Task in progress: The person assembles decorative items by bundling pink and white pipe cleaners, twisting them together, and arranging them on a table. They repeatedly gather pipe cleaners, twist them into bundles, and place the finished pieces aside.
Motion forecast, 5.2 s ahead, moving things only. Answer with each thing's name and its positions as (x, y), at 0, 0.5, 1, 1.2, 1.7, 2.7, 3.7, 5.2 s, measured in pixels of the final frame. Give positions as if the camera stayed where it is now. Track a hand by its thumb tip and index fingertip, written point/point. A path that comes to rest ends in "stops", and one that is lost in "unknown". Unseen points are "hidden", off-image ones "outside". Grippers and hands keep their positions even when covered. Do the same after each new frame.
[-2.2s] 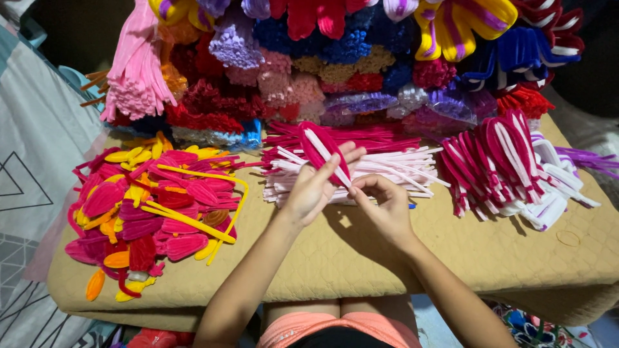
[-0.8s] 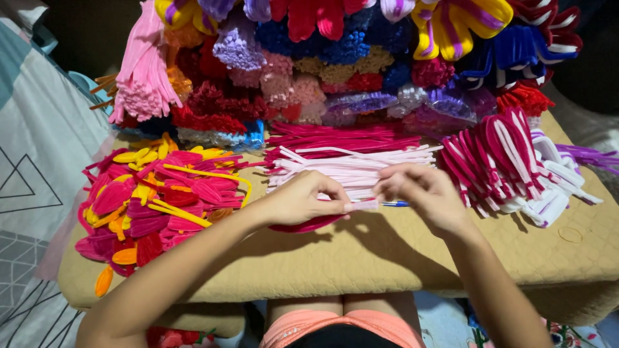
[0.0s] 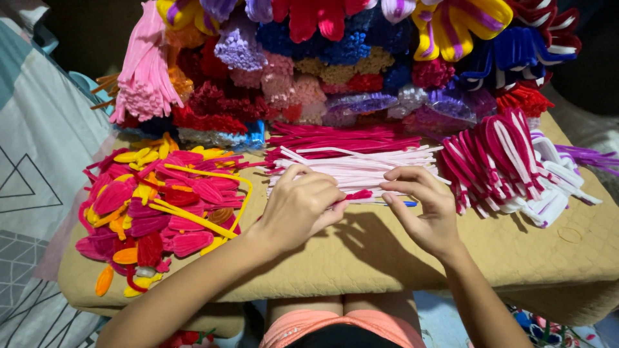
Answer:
magenta and pale pink pipe cleaner petal: (340, 199) (352, 194) (319, 228) (322, 228) (324, 226) (354, 199) (338, 199) (330, 166)
left hand: (345, 201)/(339, 203) (346, 196)/(341, 197) (350, 203)/(355, 207) (356, 207)/(360, 212) (352, 195)/(355, 204) (351, 201)/(341, 206) (345, 204)/(337, 203) (351, 160)/(347, 180)
right hand: (385, 193)/(382, 184) (369, 198)/(374, 185) (387, 193)/(382, 182) (381, 196)/(381, 184) (378, 193)/(378, 189) (361, 201)/(358, 193) (359, 204)/(351, 198) (354, 200)/(353, 203)

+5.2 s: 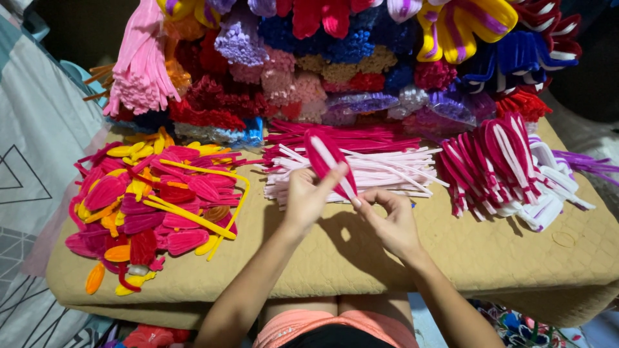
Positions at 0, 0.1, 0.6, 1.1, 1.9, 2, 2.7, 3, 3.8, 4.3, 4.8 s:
magenta and pale pink pipe cleaner petal: (331, 166) (333, 178) (423, 153) (514, 151) (567, 140) (547, 145) (511, 144) (519, 154) (519, 154) (519, 154) hidden
magenta pipe cleaner: hidden hidden hidden hidden hidden hidden hidden hidden (353, 150) (344, 130) (326, 144)
left hand: (352, 161)/(348, 181) (333, 149)/(335, 155) (286, 129)/(288, 109) (279, 140)/(282, 125) (287, 139)/(292, 127) (286, 139)/(291, 127) (293, 135)/(300, 126) (306, 120)/(312, 109) (333, 181)/(338, 177) (329, 143)/(329, 128) (287, 126)/(291, 111)
right hand: (354, 202)/(353, 204) (356, 211)/(356, 213) (437, 209)/(435, 197) (500, 177)/(501, 176) (580, 160)/(576, 150) (558, 153)/(548, 160) (486, 142)/(515, 121) (380, 130)/(377, 123) (355, 154)/(355, 152) (363, 143)/(359, 138) (349, 156)/(346, 154)

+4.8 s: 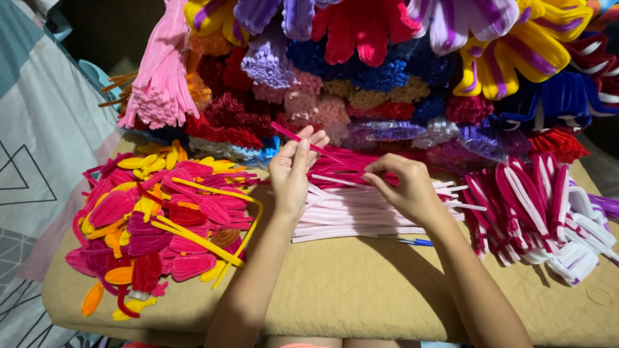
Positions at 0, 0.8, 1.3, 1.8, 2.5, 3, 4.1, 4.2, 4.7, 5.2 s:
magenta pipe cleaner: (343, 163) (361, 142) (372, 136) (371, 205) (367, 193) (331, 165) (354, 203) (358, 241) (359, 258) (359, 258)
left hand: (305, 142)/(309, 126) (287, 138)/(292, 123) (299, 142)/(305, 125) (355, 166)/(362, 160) (362, 171)/(369, 167) (322, 147)/(332, 151) (261, 136)/(269, 110) (270, 131)/(274, 112) (312, 145)/(319, 135) (324, 146)/(334, 138)
right hand: (366, 178)/(363, 175) (438, 130)/(436, 126) (448, 125)/(447, 131) (373, 158)/(382, 142) (363, 167)/(377, 159) (346, 188)/(356, 162) (394, 226)/(394, 216) (398, 253)/(399, 228) (373, 192)/(369, 190) (389, 187)/(384, 181)

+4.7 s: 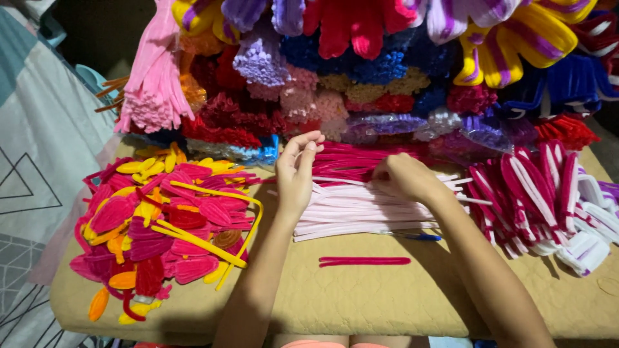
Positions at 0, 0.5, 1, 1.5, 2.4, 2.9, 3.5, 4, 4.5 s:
magenta pipe cleaner: hidden (375, 170) (351, 138) (340, 163) (380, 183) (373, 197) (346, 172) (319, 162) (317, 159)
left hand: (312, 144)/(318, 132) (324, 144)/(335, 136) (337, 150)/(350, 149) (287, 136)/(294, 119) (334, 153)/(344, 141) (367, 167)/(375, 163) (333, 145)/(342, 154) (300, 148)/(307, 135) (297, 145)/(303, 133)
right hand: (377, 188)/(373, 186) (394, 182)/(388, 177) (398, 164)/(393, 163) (368, 186)/(366, 179) (433, 136)/(436, 131) (368, 177)/(382, 163) (351, 192)/(361, 164) (354, 187)/(356, 171) (355, 188)/(353, 183)

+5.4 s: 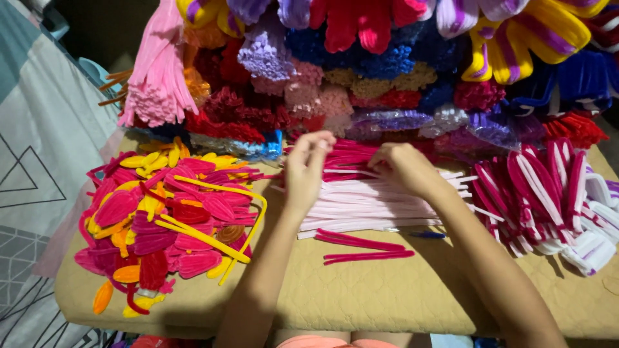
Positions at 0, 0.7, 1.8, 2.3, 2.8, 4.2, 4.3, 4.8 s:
bent pale pink pipe cleaner: hidden (370, 151) hidden (440, 169) stops
left hand: (323, 142)/(330, 134) (314, 141)/(311, 122) (339, 187)/(342, 184) (344, 197)/(345, 184) (350, 204)/(349, 188) (358, 213)/(358, 199) (358, 212)/(358, 199) (358, 211)/(359, 194)
right hand: (376, 169)/(373, 168) (398, 146)/(396, 139) (383, 171)/(372, 165) (377, 179)/(369, 181) (375, 176)/(367, 172) (360, 166)/(358, 159) (361, 169)/(360, 164) (362, 175)/(361, 171)

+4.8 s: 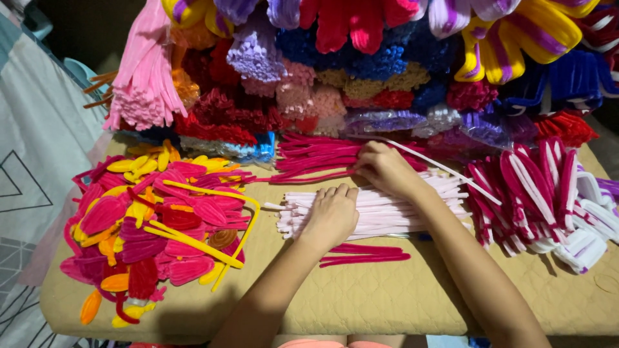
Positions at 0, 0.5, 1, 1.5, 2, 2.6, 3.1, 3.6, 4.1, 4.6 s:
magenta pipe cleaner: (343, 174) (339, 157) (312, 148) (305, 136) (320, 138) (334, 151) (325, 134) (358, 131) (358, 133) (367, 155)
left hand: (354, 210)/(355, 193) (332, 148)/(338, 128) (266, 131)/(267, 115) (246, 132)/(247, 119) (261, 136)/(262, 122) (279, 140)/(279, 124) (268, 140)/(269, 125) (293, 143)/(295, 130) (301, 144)/(303, 130) (305, 138)/(313, 134)
right hand: (357, 174)/(356, 170) (352, 173)/(348, 172) (361, 172)/(358, 170) (398, 139)/(393, 134) (413, 128)/(410, 122) (420, 120)/(423, 102) (378, 149)/(377, 148) (409, 124)/(412, 124) (427, 116)/(430, 125) (428, 113)/(429, 113)

